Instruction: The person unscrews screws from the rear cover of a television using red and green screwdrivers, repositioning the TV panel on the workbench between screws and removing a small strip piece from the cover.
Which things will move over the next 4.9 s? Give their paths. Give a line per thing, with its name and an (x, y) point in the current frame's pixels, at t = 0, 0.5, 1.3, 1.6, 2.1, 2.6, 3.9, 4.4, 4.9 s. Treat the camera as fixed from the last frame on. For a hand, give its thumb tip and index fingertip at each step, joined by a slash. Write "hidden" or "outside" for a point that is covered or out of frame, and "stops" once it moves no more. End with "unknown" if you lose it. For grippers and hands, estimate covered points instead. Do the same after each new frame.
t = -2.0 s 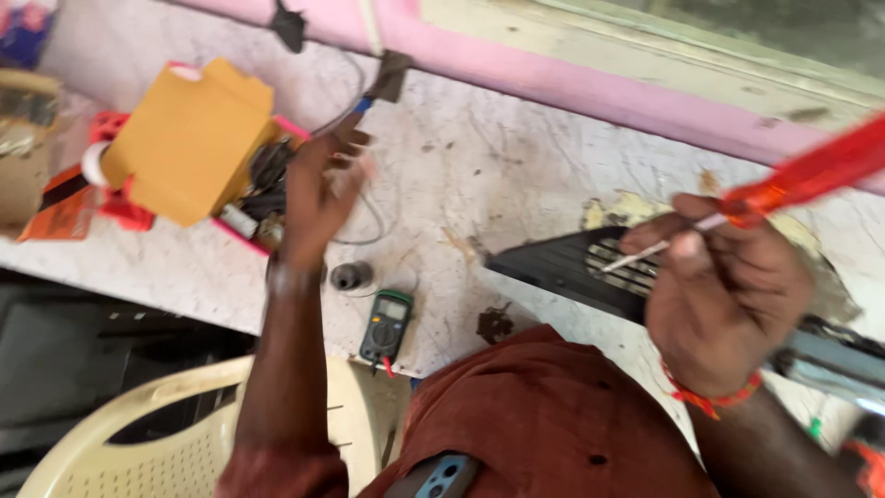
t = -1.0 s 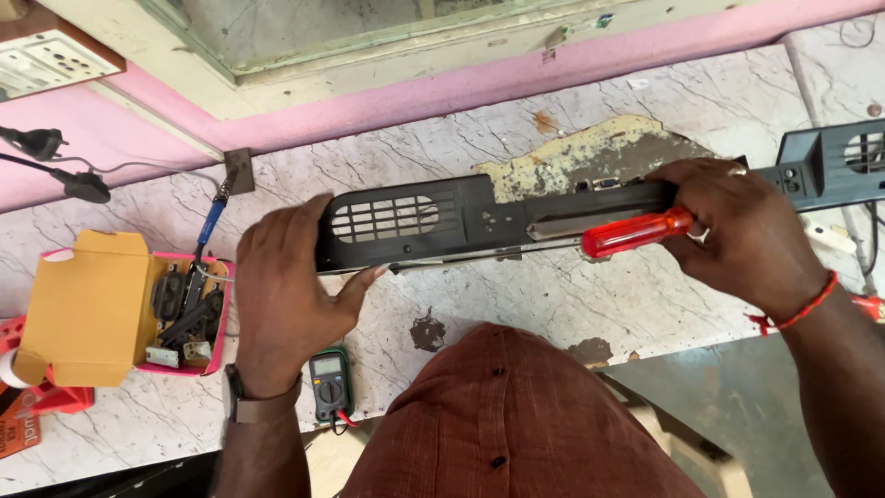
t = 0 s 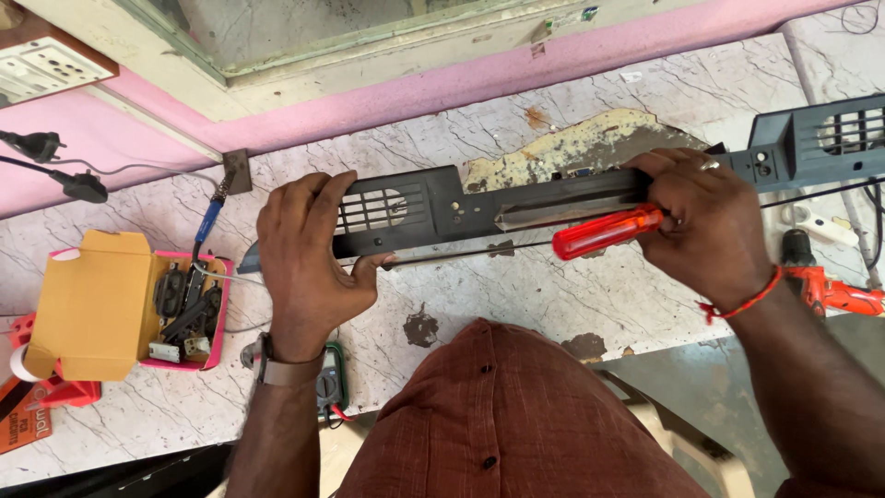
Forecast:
black flat-screen television: (588, 201) (578, 203) (580, 195) (601, 202) (597, 208) (576, 208) (611, 203) (622, 206) (622, 208)
red-handled screwdriver: (629, 225) (623, 205) (606, 213) (689, 244) (701, 275) (697, 360) hidden hidden hidden
green-handled screwdriver: hidden hidden hidden hidden hidden (806, 259) (737, 301) (722, 270) (710, 265)
left hand: (386, 253)/(351, 176) (470, 248)/(430, 165) (504, 239)/(509, 207) (512, 239)/(510, 216) (506, 240)/(507, 218) (498, 231)/(488, 219) (654, 216)/(651, 182) (656, 218)/(655, 188) (648, 222)/(652, 189)
right hand: (652, 219)/(662, 209) (621, 228)/(627, 182) (627, 220)/(629, 197) (663, 228)/(716, 231) (667, 219)/(717, 239) (679, 283)/(706, 299) (727, 297)/(722, 276) (699, 261)/(704, 230) (689, 272)/(698, 235)

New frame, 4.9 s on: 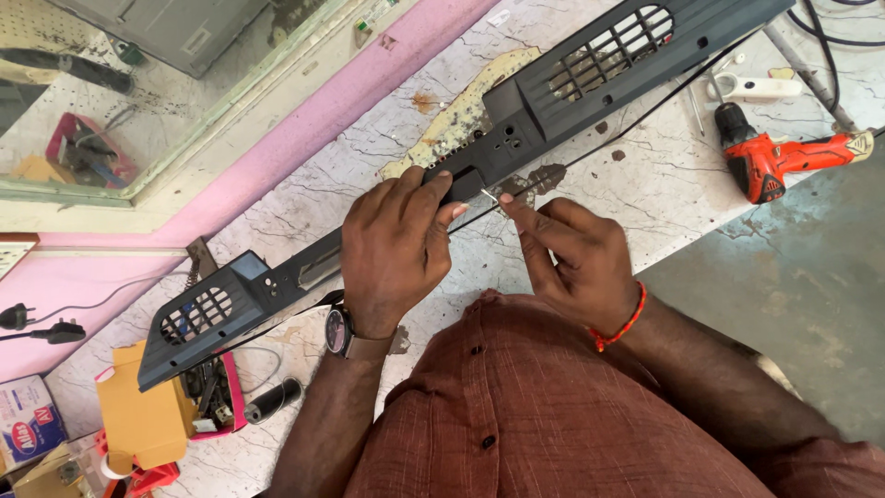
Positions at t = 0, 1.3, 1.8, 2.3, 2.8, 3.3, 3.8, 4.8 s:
green-handled screwdriver: (526, 225) (487, 202) (486, 198) (504, 221) (501, 217) (483, 193) (483, 197) (492, 196)
left hand: (455, 205)/(442, 175) (457, 206)/(443, 181) (454, 207)/(441, 179) (452, 198)/(437, 172) (451, 199)/(435, 172) (451, 198)/(434, 173) (448, 202)/(434, 175) (449, 214)/(431, 189)
right hand: (527, 232)/(506, 199) (508, 259)/(491, 197) (510, 267)/(489, 200) (505, 231)/(492, 200) (507, 235)/(489, 198) (510, 247)/(488, 201) (516, 253)/(490, 201) (526, 264)/(497, 205)

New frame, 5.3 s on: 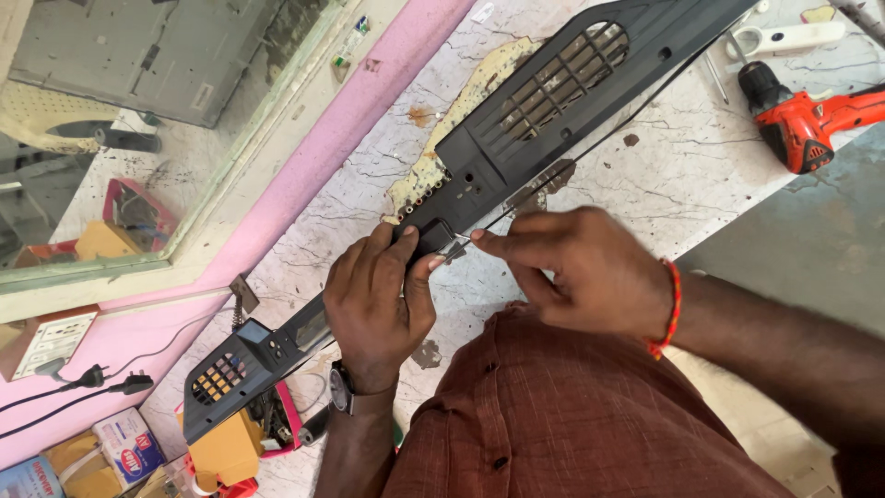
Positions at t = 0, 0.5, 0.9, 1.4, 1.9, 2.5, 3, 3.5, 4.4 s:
black flat-screen television: (401, 252) (401, 273) (444, 286) (382, 235) (363, 199) (380, 204) (387, 203) (388, 194) (381, 212)
green-handled screwdriver: (467, 239) (573, 229) (558, 197) (575, 120) (482, 133) (463, 127) hidden hidden (457, 106)
left hand: (435, 255)/(411, 236) (456, 269)/(411, 233) (491, 301)/(461, 275) (426, 204)/(412, 197) (372, 144)/(355, 117) (364, 141)/(369, 144) (359, 147)/(355, 171) (347, 141)/(351, 152) (423, 203)/(376, 166)
right hand: (531, 277)/(476, 243) (558, 244)/(523, 220) (571, 208)/(546, 181) (565, 121)/(572, 50) (479, 141)/(492, 115) (459, 134)/(472, 110) unknown

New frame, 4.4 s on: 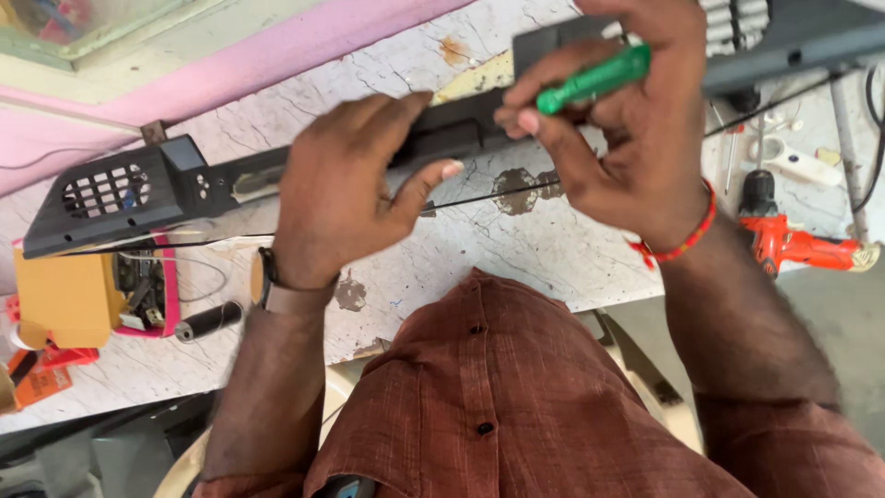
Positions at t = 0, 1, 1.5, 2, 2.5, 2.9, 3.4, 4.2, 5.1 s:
black flat-screen television: (408, 152) (398, 185) (398, 183) (404, 180) (404, 179) (401, 174) (403, 171) (405, 189) (400, 196)
green-handled screwdriver: (574, 90) (501, 137) (511, 136) (569, 194) (549, 230) (549, 231) (546, 222) (495, 239) (583, 156)
left hand: (459, 166)/(426, 98) (464, 207)/(435, 142) (462, 204)/(434, 136) (459, 208)/(436, 137) (459, 206)/(446, 132) (469, 206)/(467, 145) (475, 192)/(471, 141) (468, 201)/(467, 162) (479, 216)/(473, 165)
right hand: (539, 107)/(612, 13) (524, 153)/(487, 114) (519, 152)/(509, 107) (538, 202)/(573, 182) (520, 234)/(547, 238) (523, 223)/(532, 220) (520, 214)/(525, 212) (496, 238)/(486, 231) (548, 185)/(549, 174)

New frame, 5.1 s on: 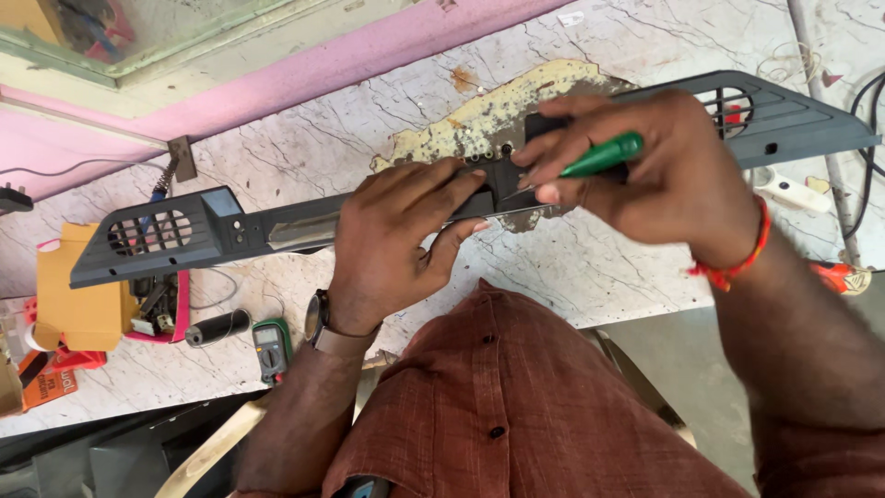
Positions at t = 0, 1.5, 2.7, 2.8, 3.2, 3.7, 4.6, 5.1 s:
green-handled screwdriver: (578, 167) (503, 210) (504, 202) (513, 218) (557, 268) (548, 269) (516, 256) (537, 262)
left hand: (483, 222)/(479, 175) (477, 207)/(489, 166) (471, 200)/(488, 158) (470, 207)/(488, 165) (472, 206)/(488, 167) (470, 205)/(488, 163) (471, 194)/(492, 145) (473, 205)/(469, 135)
right hand: (546, 194)/(547, 183) (514, 238)/(510, 234) (529, 234)/(514, 221) (524, 235)/(512, 232) (537, 255)/(544, 250) (522, 251)/(532, 246) (507, 246)/(503, 247) (538, 267)/(529, 227)

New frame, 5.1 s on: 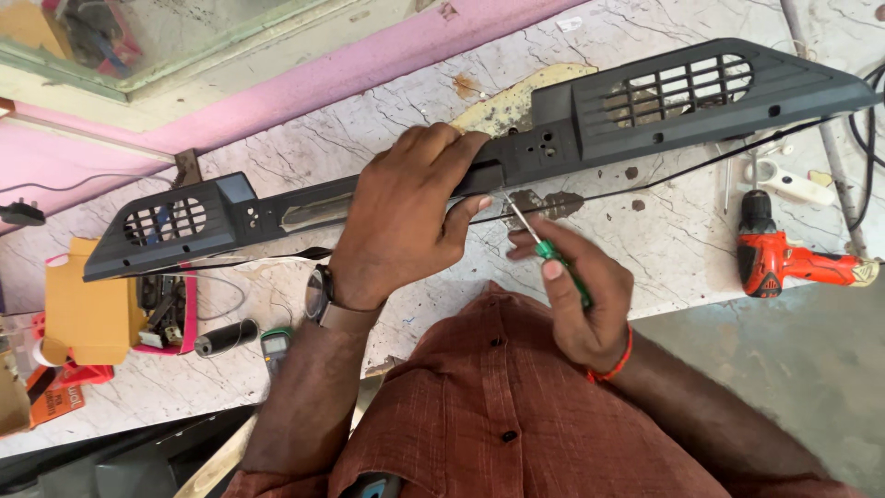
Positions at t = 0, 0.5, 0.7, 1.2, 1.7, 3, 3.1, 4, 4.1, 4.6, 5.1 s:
green-handled screwdriver: (550, 256) (556, 256) (565, 240) (556, 237) (539, 230) (546, 230) (548, 233) (543, 236) (543, 234) (536, 231) (521, 199)
left hand: (484, 203)/(479, 134) (496, 199)/(479, 135) (500, 192)/(476, 130) (499, 196)/(491, 118) (491, 198)/(490, 128) (495, 188)/(485, 126) (496, 188)/(485, 129) (495, 190)/(489, 117) (493, 188)/(492, 113) (492, 185)/(505, 136) (490, 182)/(506, 137)
right hand: (552, 261)/(542, 222) (558, 267)/(548, 232) (562, 247)/(561, 217) (552, 237)/(548, 218) (545, 251)/(530, 206) (534, 223)/(528, 192) (535, 225)/(527, 192) (540, 225)/(529, 188) (540, 224)/(530, 188) (529, 219)/(523, 181) (531, 233)/(517, 173)

